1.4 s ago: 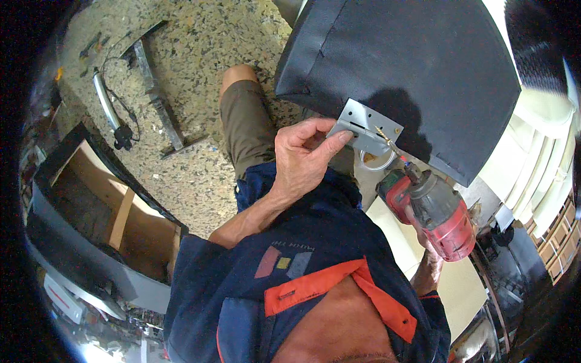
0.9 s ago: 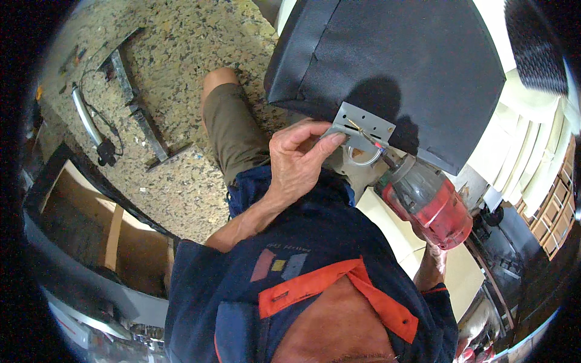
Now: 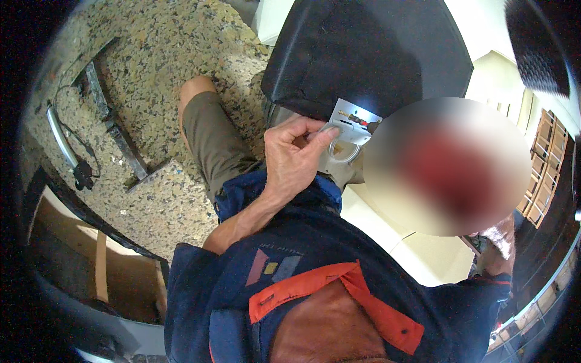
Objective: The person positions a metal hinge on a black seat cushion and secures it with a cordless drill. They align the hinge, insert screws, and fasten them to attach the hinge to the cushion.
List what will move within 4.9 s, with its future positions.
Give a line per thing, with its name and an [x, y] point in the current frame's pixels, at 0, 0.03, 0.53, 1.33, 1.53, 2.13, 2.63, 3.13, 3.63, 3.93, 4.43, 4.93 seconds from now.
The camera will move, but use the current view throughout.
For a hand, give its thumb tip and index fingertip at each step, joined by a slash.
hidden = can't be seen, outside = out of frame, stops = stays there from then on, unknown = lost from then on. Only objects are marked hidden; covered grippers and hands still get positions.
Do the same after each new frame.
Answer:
red cordless drill: [436, 163] [436, 162] [426, 156] [430, 134] [466, 172] [387, 216] [367, 213] [364, 213] [372, 222] [372, 211] [344, 182] [344, 183]
screwdriver bit: [360, 121] [360, 120] [357, 118] [348, 107] [353, 92] [360, 92] [391, 211] [397, 217] [383, 213] [386, 184] [363, 165] [369, 169]
brass screw: [345, 114] [345, 114] [347, 113] [336, 105] hidden hidden hidden hidden hidden hidden hidden hidden
left hand: [334, 132]/[331, 129] [335, 131]/[331, 129] [336, 131]/[331, 131] [333, 128]/[329, 130] [329, 127]/[326, 120] [345, 83]/[352, 71] [371, 205]/[376, 200] [374, 197]/[378, 193] [372, 204]/[375, 203] [377, 200]/[379, 189] [300, 160]/[296, 152] [313, 162]/[311, 153]
right hand: [411, 171]/[423, 152] [410, 171]/[423, 152] [416, 172]/[428, 153] [423, 182]/[437, 163] [427, 191]/[440, 176] [358, 201]/[361, 196] [344, 199]/[343, 194] [333, 197]/[342, 192] [340, 206]/[347, 200] [349, 189]/[356, 183] [330, 171]/[334, 169] [369, 164]/[370, 163]

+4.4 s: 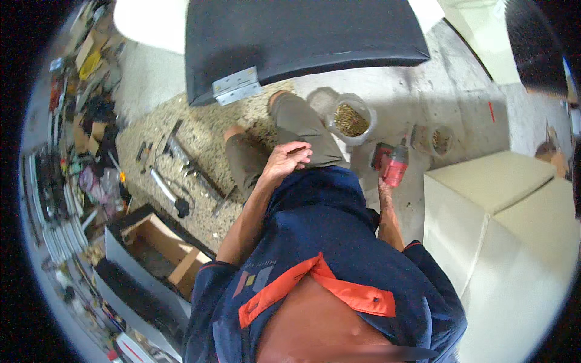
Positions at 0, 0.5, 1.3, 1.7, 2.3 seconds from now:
left hand: [306, 150]/[309, 146] [313, 147]/[316, 141] [326, 159]/[328, 152] [314, 148]/[312, 141] [221, 98]/[221, 87]
right hand: [389, 163]/[395, 160] [435, 140]/[437, 138] [436, 136]/[438, 139] [436, 134]/[439, 137] [448, 119]/[447, 119]

